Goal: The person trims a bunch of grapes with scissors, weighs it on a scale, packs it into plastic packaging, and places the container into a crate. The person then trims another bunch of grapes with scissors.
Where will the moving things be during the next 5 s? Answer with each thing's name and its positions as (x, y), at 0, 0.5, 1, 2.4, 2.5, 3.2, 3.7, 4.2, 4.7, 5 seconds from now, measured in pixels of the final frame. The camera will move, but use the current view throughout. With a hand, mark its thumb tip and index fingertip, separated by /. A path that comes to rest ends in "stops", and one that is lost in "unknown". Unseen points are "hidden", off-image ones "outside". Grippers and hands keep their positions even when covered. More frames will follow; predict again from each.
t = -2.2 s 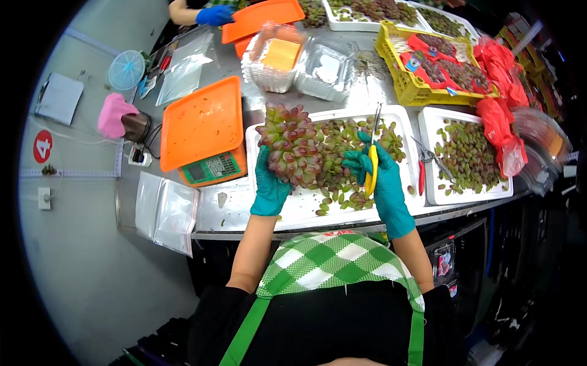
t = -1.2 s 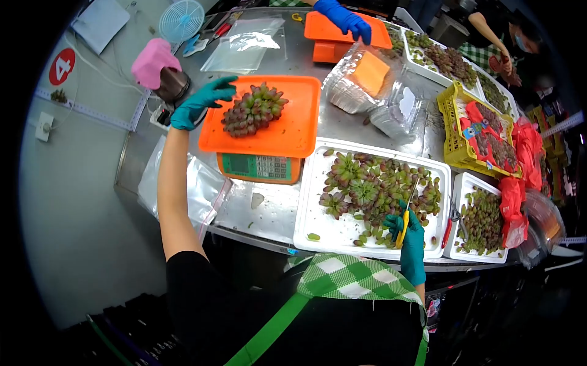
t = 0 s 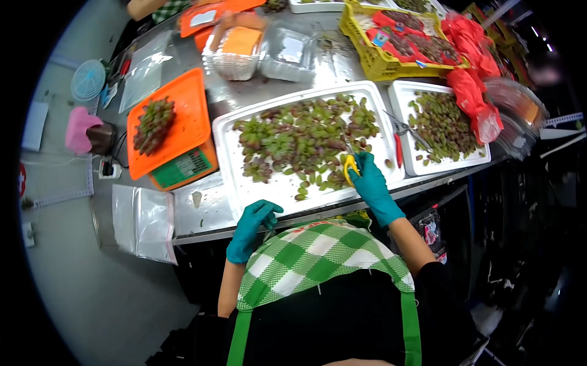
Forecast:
clear plastic bag: (153, 224) (153, 224) (147, 238) (118, 253) (114, 250) (88, 206) (85, 161) (176, 81) (175, 86) (153, 77)
left hand: (272, 207)/(279, 212) (265, 226)/(274, 227) (175, 261)/(182, 260) (124, 251)/(122, 248) (116, 254)/(115, 248) (116, 236)/(100, 228) (125, 224)/(109, 216) (186, 198)/(169, 193) (192, 182)/(153, 171) (153, 169)/(128, 157)
right hand: (349, 171)/(360, 157) (290, 177)/(287, 165) (158, 240)/(146, 235) (123, 248)/(121, 246) (110, 229)/(110, 227) (104, 217)/(93, 204) (78, 179)/(67, 147) (156, 78)/(191, 22) (138, 111)/(168, 53) (107, 107)/(139, 22)

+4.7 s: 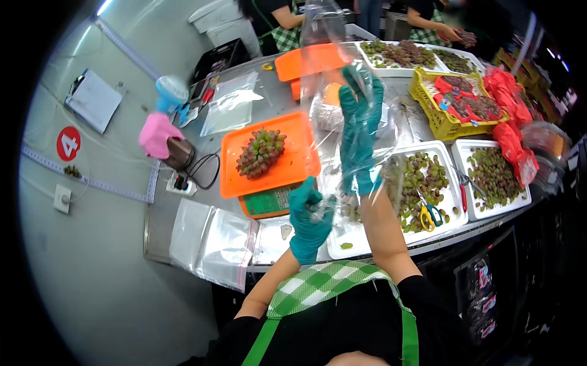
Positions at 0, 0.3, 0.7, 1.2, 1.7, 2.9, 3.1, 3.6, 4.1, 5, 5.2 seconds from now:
bunch of red-green grapes: (260, 153) (260, 153) (260, 153) (260, 153) (262, 152) (459, 188) (445, 178) (408, 189) (402, 203) (429, 158) (431, 162)
clear plastic bag: (349, 114) (339, 100) (291, 110) (233, 115) (200, 137) (394, 137) (405, 156) (427, 138) (427, 152) (450, 133) (447, 136)
left hand: (333, 198)/(308, 179) (298, 179)/(279, 160) (265, 147)/(251, 134) (207, 136)/(211, 126) (227, 140)/(239, 131) (418, 114)/(426, 98) (440, 129)/(442, 128) (446, 141)/(441, 131) (445, 185)/(465, 172) (426, 194)/(453, 188) (415, 211)/(445, 204)
right hand: (325, 120)/(347, 87) (291, 105)/(366, 56) (260, 152)/(265, 119) (228, 199)/(210, 174) (265, 156)/(288, 147) (501, 191)/(477, 163) (487, 186)/(461, 160) (432, 191)/(432, 169) (430, 188)/(435, 172) (453, 171)/(448, 152) (454, 166)/(451, 148)

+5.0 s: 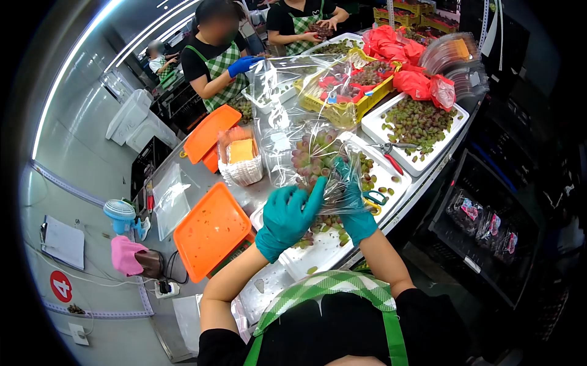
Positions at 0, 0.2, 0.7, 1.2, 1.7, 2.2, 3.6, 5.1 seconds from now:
bunch of red-green grapes: (317, 160) (318, 164) (319, 157) (301, 153) (289, 187) (252, 204) (249, 167) (278, 223)
clear plastic bag: (305, 133) (302, 139) (309, 147) (309, 166) (295, 188) (269, 207) (269, 186) (277, 218)
left hand: (310, 199)/(323, 180) (311, 218)/(326, 197) (340, 247)/(348, 228) (333, 262)/(339, 247) (262, 174)/(254, 160) (239, 214)/(257, 194) (226, 182)/(254, 161) (250, 220)/(267, 202)
right hand: (336, 158)/(327, 145) (330, 155)/(323, 141) (340, 151)/(317, 145) (314, 138)/(311, 125) (287, 169)/(301, 149) (273, 216)/(261, 179) (280, 204)/(272, 180) (291, 209)/(286, 199)

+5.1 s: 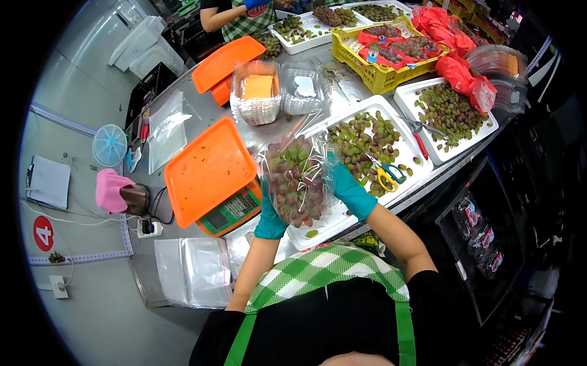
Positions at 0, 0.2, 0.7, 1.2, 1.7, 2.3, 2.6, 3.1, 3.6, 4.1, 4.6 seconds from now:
bunch of red-green grapes: (295, 180) (278, 181) (197, 176) (198, 187) (183, 220) (166, 177) (185, 166) (191, 175) stops
clear plastic bag: (295, 174) (278, 174) (197, 170) (199, 181) (183, 215) (168, 173) (187, 162) (193, 172) stops
clear clamshell container: (269, 89) (269, 89) (263, 89) (257, 88) (205, 75) (201, 163) (188, 169) (191, 168) (193, 170) (192, 167) (192, 165)
left hand: (265, 172)/(288, 153) (261, 172)/(272, 154) (178, 189)/(187, 171) (170, 204)/(181, 176) (163, 227)/(165, 204) (141, 163)/(165, 150) (170, 145)/(186, 141) (189, 161)/(192, 163) (170, 192)/(170, 187) (172, 200)/(174, 196) (184, 211)/(178, 204)
right hand: (311, 166)/(306, 153) (294, 155)/(294, 139) (224, 95)/(239, 91) (239, 96)/(245, 96) (222, 100)/(220, 98) (221, 186)/(206, 177) (204, 191)/(197, 176) (211, 200)/(204, 191) (217, 167)/(212, 160) (199, 133)/(206, 126) (199, 116)/(193, 121)

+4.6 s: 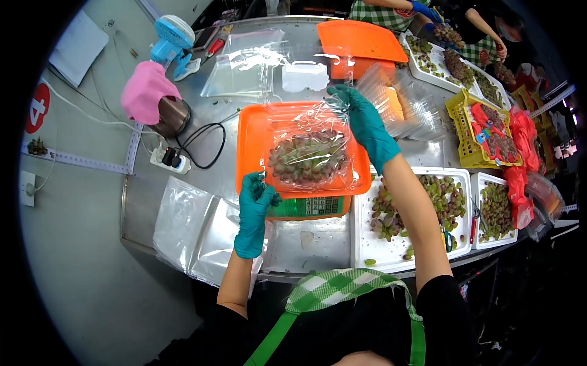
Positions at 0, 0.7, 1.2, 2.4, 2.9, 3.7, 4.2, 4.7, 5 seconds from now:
bunch of red-green grapes: (308, 157) (308, 157) (308, 157) (308, 157) (308, 157) (408, 287) outside outside outside
clear plastic bag: (310, 154) (310, 154) (310, 154) (310, 154) (310, 154) (406, 283) outside outside outside
clear clamshell container: (307, 137) (290, 139) (289, 149) (314, 162) (332, 165) (420, 310) outside outside outside
left hand: (272, 189)/(265, 174) (275, 198)/(265, 183) (277, 203)/(266, 189) (266, 175)/(266, 174) (272, 183)/(273, 187) (363, 310)/(359, 311) outside outside outside
right hand: (351, 90)/(337, 89) (355, 94)/(337, 81) (364, 104)/(345, 86) (347, 152)/(353, 126) (359, 180)/(353, 185) (407, 317)/(407, 299) outside outside outside

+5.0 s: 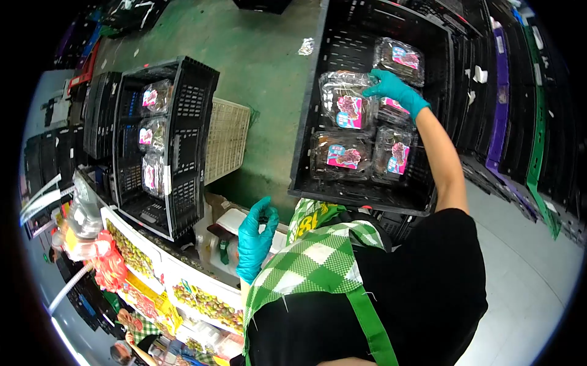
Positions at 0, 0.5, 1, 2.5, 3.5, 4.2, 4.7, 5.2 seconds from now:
bunch of red-green grapes: (348, 102) (357, 106) (221, 115) (157, 199) hidden hidden hidden hidden
clear plastic bag: (348, 102) (357, 106) (221, 115) (158, 199) hidden hidden hidden hidden
clear clamshell container: (348, 102) (359, 103) (237, 97) (156, 200) (149, 271) stops
grape bunch in red wrapper: (155, 312) (155, 312) (155, 312) (155, 312) (155, 312) (158, 313) (171, 336) (197, 336)
left hand: (275, 219)/(267, 201) (247, 240)/(236, 226) (215, 270)/(207, 260) (158, 208)/(160, 206) (170, 296)/(166, 290) (177, 315)/(176, 312) (177, 341)/(186, 347) (194, 343)/(190, 347)
right hand: (364, 91)/(372, 83) (383, 85)/(380, 77) (237, 66)/(234, 64) (155, 181)/(161, 177) (148, 288)/(138, 284) (160, 315)/(157, 317) (165, 341)/(168, 337) (186, 328)/(202, 330)

